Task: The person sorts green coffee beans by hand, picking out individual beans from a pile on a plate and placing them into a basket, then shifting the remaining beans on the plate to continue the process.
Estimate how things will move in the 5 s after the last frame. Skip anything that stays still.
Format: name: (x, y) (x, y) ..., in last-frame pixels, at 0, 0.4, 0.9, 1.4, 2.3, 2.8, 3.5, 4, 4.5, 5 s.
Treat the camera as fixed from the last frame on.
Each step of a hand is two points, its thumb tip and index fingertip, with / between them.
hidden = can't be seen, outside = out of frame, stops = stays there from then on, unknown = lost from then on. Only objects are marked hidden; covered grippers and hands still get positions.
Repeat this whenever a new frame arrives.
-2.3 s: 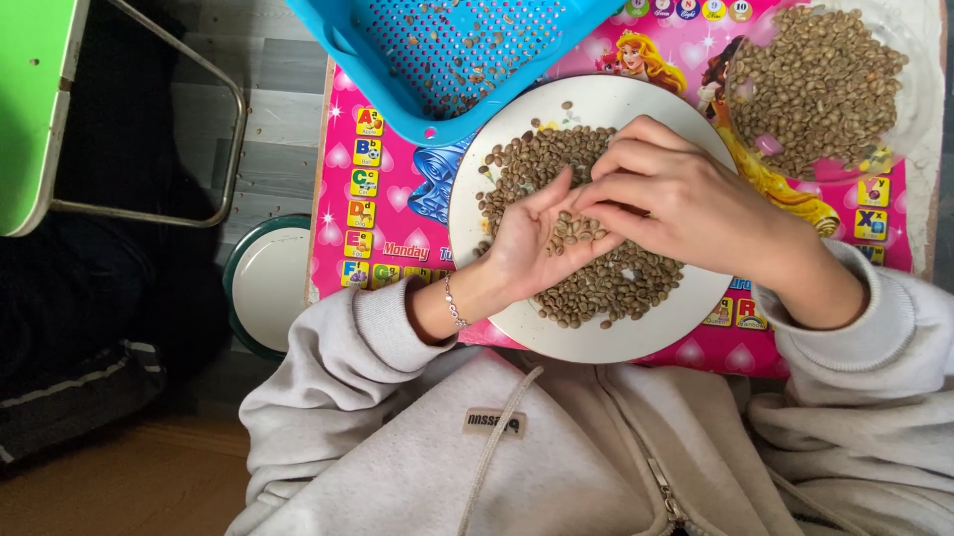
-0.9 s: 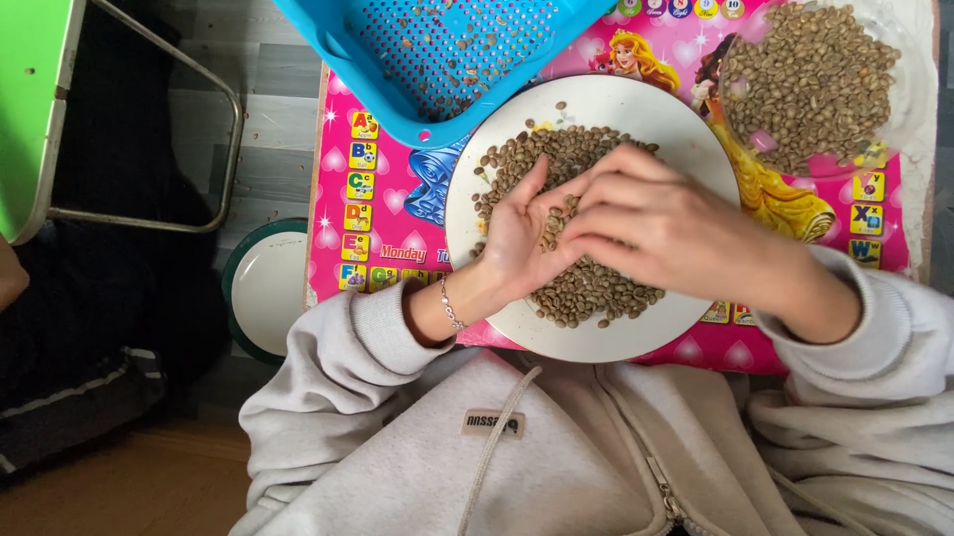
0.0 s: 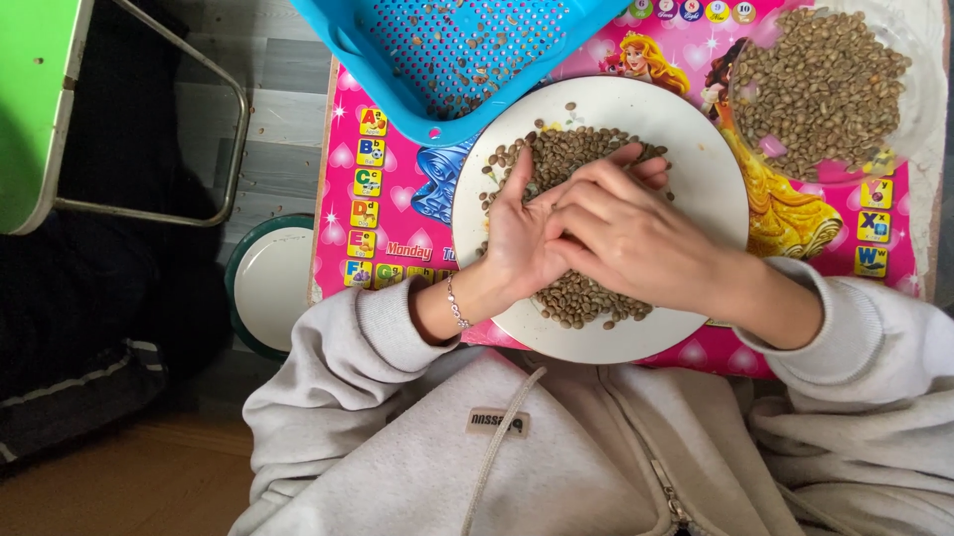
handful of green coffee beans: (555, 216) (561, 199) (562, 200) (563, 218) (564, 214) (566, 201) (569, 201) (564, 214) (561, 217) (558, 227)
left hand: (532, 143)/(633, 156) (509, 136)/(606, 124) (502, 132)/(604, 128) (517, 145)/(605, 153) (513, 144)/(603, 149) (514, 133)/(609, 126) (517, 131)/(614, 127) (527, 144)/(612, 145) (550, 158)/(569, 190) (560, 164)/(584, 177)
right hand: (559, 243)/(557, 236) (555, 26)/(559, 12) (587, 118)/(585, 106) (572, 200)/(559, 186) (585, 192)/(583, 188) (570, 18)/(577, 9) (546, 40)/(570, 47) (598, 214)/(584, 191) (598, 196)/(583, 185) (583, 200)/(577, 196)

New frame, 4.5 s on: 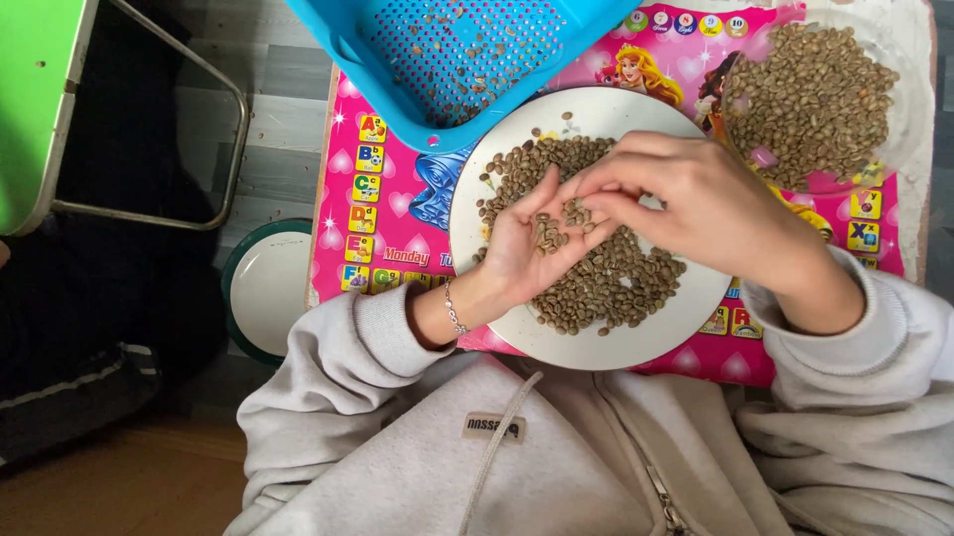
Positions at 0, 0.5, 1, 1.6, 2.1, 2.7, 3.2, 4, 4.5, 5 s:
handful of green coffee beans: (560, 225) (558, 234) (554, 232) (550, 232) (505, 214) hidden hidden hidden hidden hidden
left hand: (550, 167)/(568, 198) (560, 172)/(583, 186) (548, 162)/(620, 159) (566, 175)/(624, 152) (503, 153)/(497, 201) (625, 278)/(614, 295) (637, 281)/(607, 293) (642, 284)/(607, 293) (644, 311)/(617, 305) (635, 304)/(597, 306)
right hand: (597, 205)/(582, 194) (582, 209)/(576, 204) (587, 235)/(576, 228) (583, 239)/(570, 229) (628, 157)/(592, 140) (571, 259)/(524, 252) (576, 251)/(524, 247) (586, 261)/(551, 262) (574, 257)/(570, 273) (563, 234)/(559, 250)

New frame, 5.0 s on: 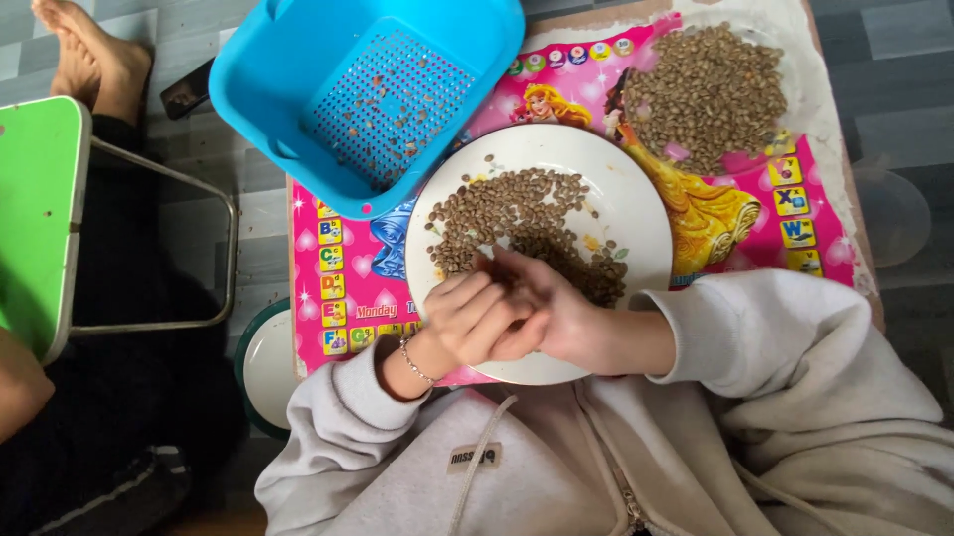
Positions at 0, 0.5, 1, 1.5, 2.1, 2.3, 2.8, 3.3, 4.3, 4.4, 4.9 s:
left hand: (540, 305)/(517, 314) (496, 276)/(500, 309) (455, 208)/(456, 234) (432, 204)/(441, 217) (465, 236)/(505, 206) (464, 226)/(497, 189) (482, 215)/(518, 184) (503, 223)/(532, 224) (505, 221)/(546, 213) stops
right hand: (501, 254)/(500, 270) outside/(797, 33) (772, 1)/(758, 21) (756, 11)/(737, 11) (509, 323)/(503, 241) (528, 314)/(493, 270) (531, 262)/(517, 266) (521, 270)/(499, 262) (544, 251)/(535, 246) stops

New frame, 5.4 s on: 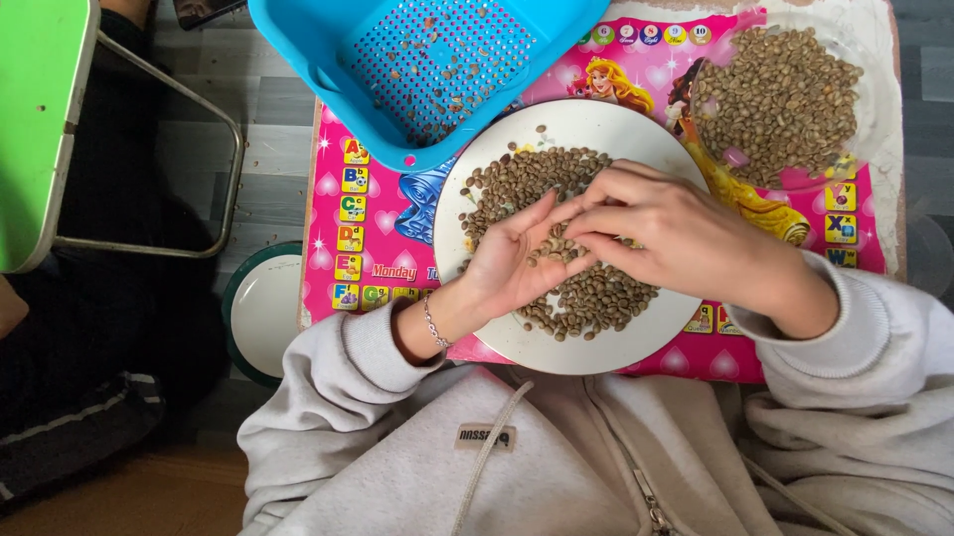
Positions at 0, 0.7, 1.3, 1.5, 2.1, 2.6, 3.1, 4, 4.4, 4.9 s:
handful of green coffee beans: (558, 244) (553, 247) (557, 243) (555, 244) (553, 248) (540, 222) (543, 227) (545, 236) stops
left hand: (551, 195)/(593, 199) (549, 194)/(588, 202) (549, 193)/(599, 194) (548, 193)/(596, 194) (549, 196)/(594, 201) (532, 179)/(596, 163) (530, 185)/(584, 170) (545, 193)/(590, 190) (546, 189)/(598, 184) (545, 191)/(598, 187)
right hand: (588, 241)/(574, 232) (576, 236)/(560, 228) (588, 230)/(576, 218) (585, 235)/(578, 228) (573, 238)/(573, 233) (557, 244)/(555, 234) (584, 200)/(586, 196) (582, 223)/(572, 214) (602, 236)/(581, 226) (593, 222)/(580, 208)

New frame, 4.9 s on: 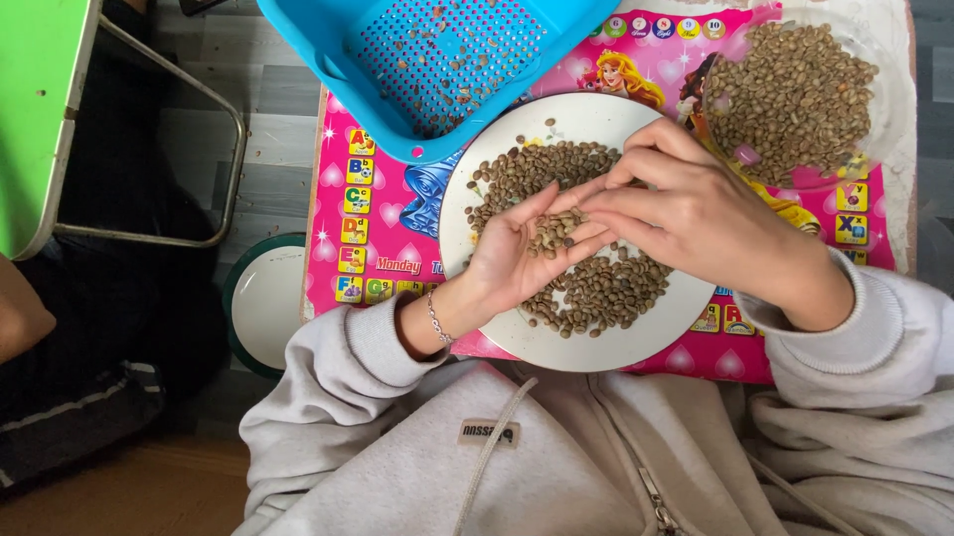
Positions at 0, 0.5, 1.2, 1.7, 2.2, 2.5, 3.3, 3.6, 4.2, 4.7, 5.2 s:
handful of green coffee beans: (553, 232) (549, 239) (547, 243) (546, 245) (556, 237) (556, 237) (553, 227) (552, 226) (542, 220) (536, 217) (533, 214)
single green coffee bean: hidden hidden hidden hidden hidden hidden (610, 245) (631, 270) hidden hidden hidden
left hand: (552, 186)/(605, 183) (550, 189)/(592, 189) (553, 193)/(592, 204) (552, 192)/(584, 203) (520, 169)/(603, 189) (519, 165)/(607, 184) (516, 158)/(612, 168) (516, 159)/(609, 166) (507, 164)/(589, 158) (502, 160)/(585, 157) (516, 166)/(551, 174)
right hand: (601, 219)/(588, 204) (584, 238)/(560, 220) (575, 245)/(562, 238) (571, 245)/(560, 240) (598, 205)/(588, 194) (603, 229)/(593, 220) (612, 234)/(625, 226) (619, 271)/(649, 240) (538, 41)/(534, 35) (490, 75)/(482, 73) (558, 215)/(532, 193)

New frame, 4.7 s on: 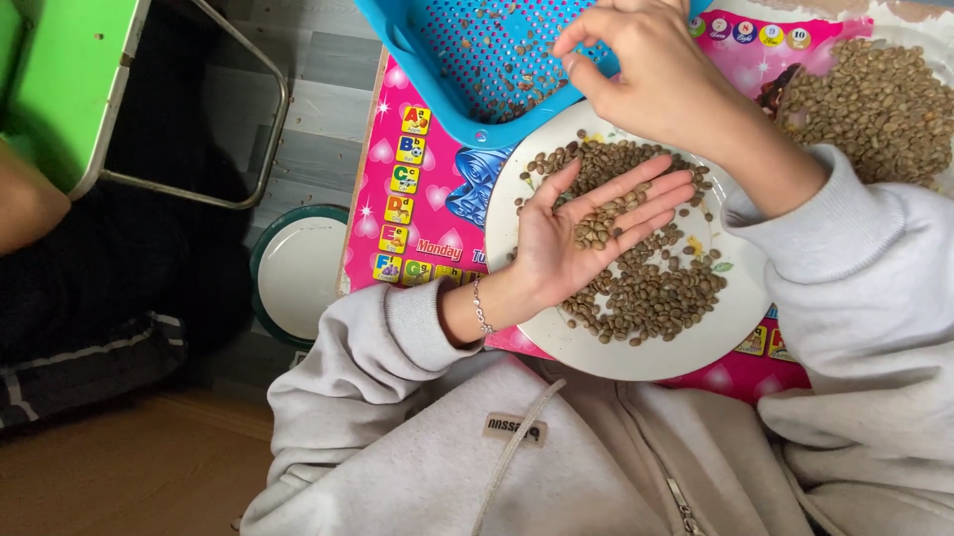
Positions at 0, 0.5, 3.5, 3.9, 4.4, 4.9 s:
handful of green coffee beans: (604, 220) (595, 216) (657, 251) (611, 266) (609, 262) (608, 257)
left hand: (578, 157)/(665, 163) (582, 162)/(621, 176) (655, 203)/(726, 191) (634, 202)/(702, 196) (617, 192)/(692, 193) (622, 197)/(702, 195)
right hand: (576, 64)/(567, 61) (625, 221)/(601, 194) unknown

